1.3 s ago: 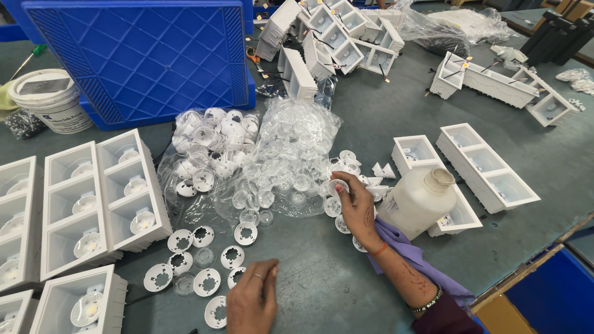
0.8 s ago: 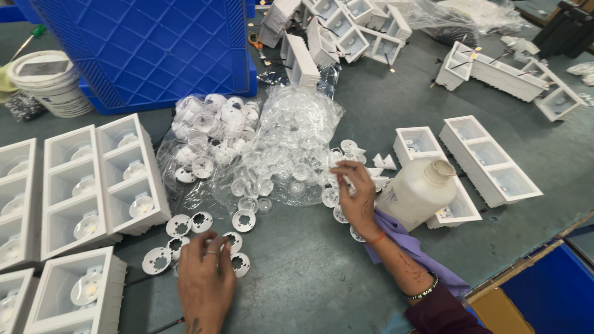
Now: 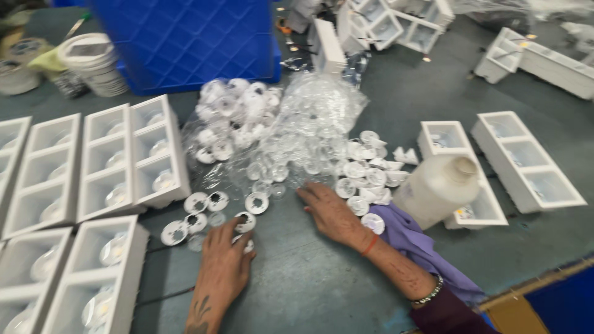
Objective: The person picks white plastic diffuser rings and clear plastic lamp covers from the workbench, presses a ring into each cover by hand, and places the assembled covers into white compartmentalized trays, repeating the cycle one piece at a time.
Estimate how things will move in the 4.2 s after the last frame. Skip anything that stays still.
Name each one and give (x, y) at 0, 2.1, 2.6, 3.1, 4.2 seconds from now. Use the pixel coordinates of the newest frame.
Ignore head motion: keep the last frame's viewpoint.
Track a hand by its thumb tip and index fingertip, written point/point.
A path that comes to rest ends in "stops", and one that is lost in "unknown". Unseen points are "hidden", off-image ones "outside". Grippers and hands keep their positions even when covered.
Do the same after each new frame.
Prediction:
white plastic diffuser ring: (244, 244) hidden hidden (289, 226) (282, 221)
clear plastic lamp cover: hidden (295, 212) (287, 225) (294, 223) (293, 232)
right hand: (307, 210)/(299, 190) (294, 229)/(291, 210) (290, 240)/(287, 230) (301, 230)/(291, 222) (302, 244)/(288, 217)

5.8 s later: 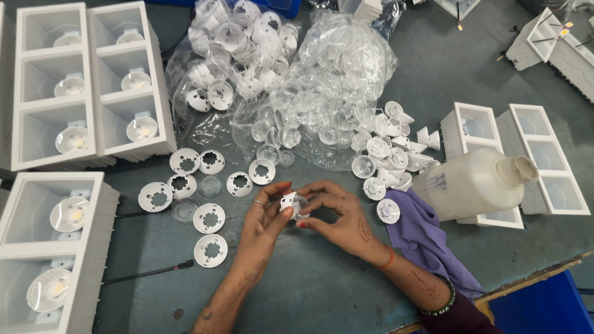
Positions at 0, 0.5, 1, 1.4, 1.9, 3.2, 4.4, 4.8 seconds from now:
white plastic diffuser ring: (290, 203) (293, 201) (291, 198) (297, 202) (298, 202) (303, 207) stops
left hand: (291, 210)/(288, 186) (293, 210)/(293, 189) (281, 200)/(286, 183) (287, 203)/(294, 186) (288, 206)/(294, 188) (297, 210)/(302, 189) (295, 210)/(298, 191) (295, 210)/(295, 192)
right hand: (301, 224)/(303, 210) (299, 223)/(302, 196) (303, 219)/(306, 186) (302, 220)/(304, 186) (303, 220)/(305, 187) (302, 224)/(309, 192) (307, 216)/(295, 184) (303, 214)/(291, 190)

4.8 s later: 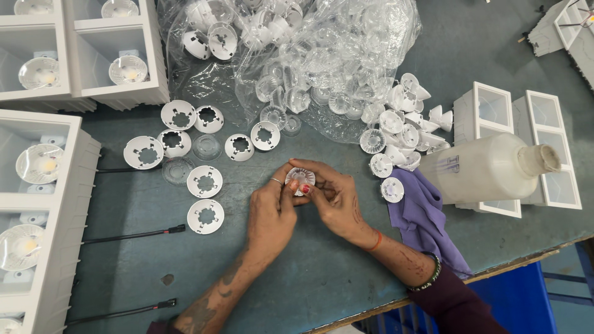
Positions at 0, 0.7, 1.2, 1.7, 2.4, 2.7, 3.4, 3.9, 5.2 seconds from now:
white plastic diffuser ring: (300, 182) (306, 184) (306, 178) (299, 179) (300, 169) (305, 172) (310, 174) (310, 180) (300, 178)
clear plastic lamp cover: (300, 181) (302, 183) (311, 178) (303, 183) (309, 173) (311, 173) (313, 175) (310, 179) (300, 177)
left hand: (295, 181)/(296, 162) (301, 171)/(307, 173) (303, 180)/(306, 164) (299, 185)/(300, 169) (296, 175)/(300, 154) (299, 180)/(305, 154) (299, 175)/(310, 155) (307, 186)/(311, 165) (297, 179)/(301, 162)
right hand: (303, 186)/(292, 160) (309, 198)/(299, 168) (308, 199)/(304, 161) (307, 199)/(302, 168) (306, 190)/(311, 157) (307, 191)/(313, 156) (305, 194)/(315, 159) (302, 196)/(311, 164) (306, 185)/(294, 157)

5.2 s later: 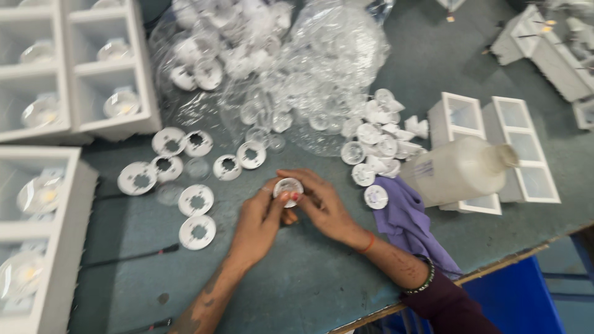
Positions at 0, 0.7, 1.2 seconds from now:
left hand: (285, 193)/(289, 177) (280, 197)/(283, 184) (246, 183)/(240, 156)
right hand: (294, 198)/(280, 172) (363, 138)/(368, 117) (284, 173)/(273, 143)

